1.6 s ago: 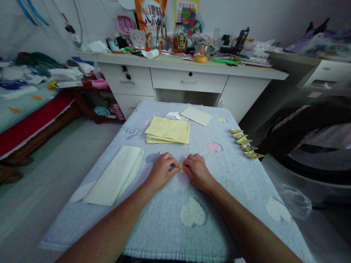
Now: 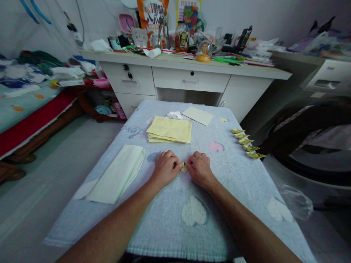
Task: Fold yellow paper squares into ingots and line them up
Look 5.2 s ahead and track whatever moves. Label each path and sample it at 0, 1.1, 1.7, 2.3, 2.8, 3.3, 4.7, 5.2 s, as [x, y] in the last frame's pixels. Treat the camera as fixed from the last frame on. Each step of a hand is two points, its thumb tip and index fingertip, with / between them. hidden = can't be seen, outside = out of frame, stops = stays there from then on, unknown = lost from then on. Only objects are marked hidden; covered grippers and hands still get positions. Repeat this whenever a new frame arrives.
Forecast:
right hand: [187, 163]/[188, 166] [186, 166]/[185, 163] [182, 169]/[181, 167] [183, 168]/[182, 168] [183, 167]/[182, 167] [184, 167]/[183, 168] stops

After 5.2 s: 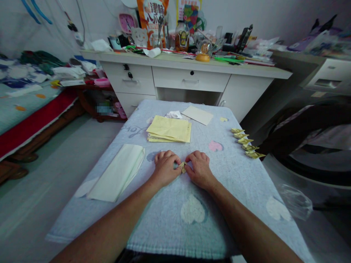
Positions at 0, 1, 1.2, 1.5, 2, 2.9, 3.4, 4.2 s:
left hand: [180, 167]/[180, 165] [182, 162]/[181, 168] [183, 163]/[181, 169] [177, 156]/[184, 164] [184, 164]/[182, 167] stops

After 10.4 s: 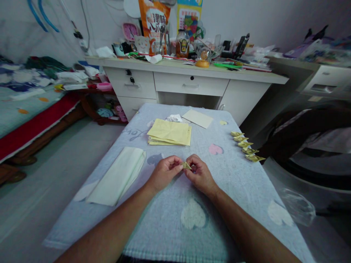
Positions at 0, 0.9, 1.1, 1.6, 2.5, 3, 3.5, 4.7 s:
small folded yellow paper: [186, 166] [184, 172] [183, 175] [182, 174] [182, 174] [182, 174] [181, 172] [180, 170]
left hand: [184, 166]/[183, 166] [180, 172]/[182, 176] [177, 175]/[180, 177] [179, 176]/[178, 178] [181, 176]/[181, 176] [183, 175]/[182, 178] [179, 172]/[178, 175] [180, 173]/[179, 171]
right hand: [184, 170]/[188, 169] [187, 173]/[184, 172] [186, 176]/[183, 175] [185, 176]/[183, 177] [184, 173]/[182, 175] [184, 175]/[184, 176] [185, 172]/[184, 175] [185, 171]/[184, 170]

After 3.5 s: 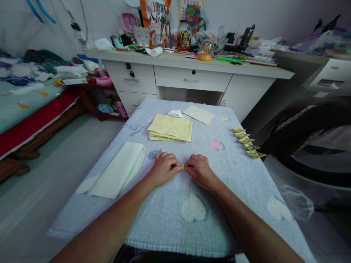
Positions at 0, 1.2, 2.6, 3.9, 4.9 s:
left hand: [180, 168]/[179, 171] [181, 168]/[180, 167] [184, 164]/[184, 162] [181, 165]/[180, 166] [184, 166]/[182, 166]
right hand: [186, 168]/[184, 171] [186, 166]/[185, 166] [186, 165]/[184, 164] [185, 168]/[186, 169] [185, 168]/[189, 164]

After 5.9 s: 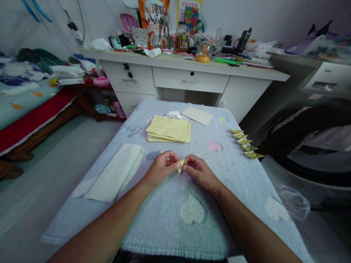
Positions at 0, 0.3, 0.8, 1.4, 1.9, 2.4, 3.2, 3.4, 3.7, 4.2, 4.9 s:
left hand: [183, 164]/[178, 162] [182, 163]/[181, 156] [183, 164]/[183, 160] [185, 166]/[182, 158] [183, 165]/[181, 168] [183, 167]/[181, 168] [183, 166]/[183, 167] [181, 167]/[182, 167] stops

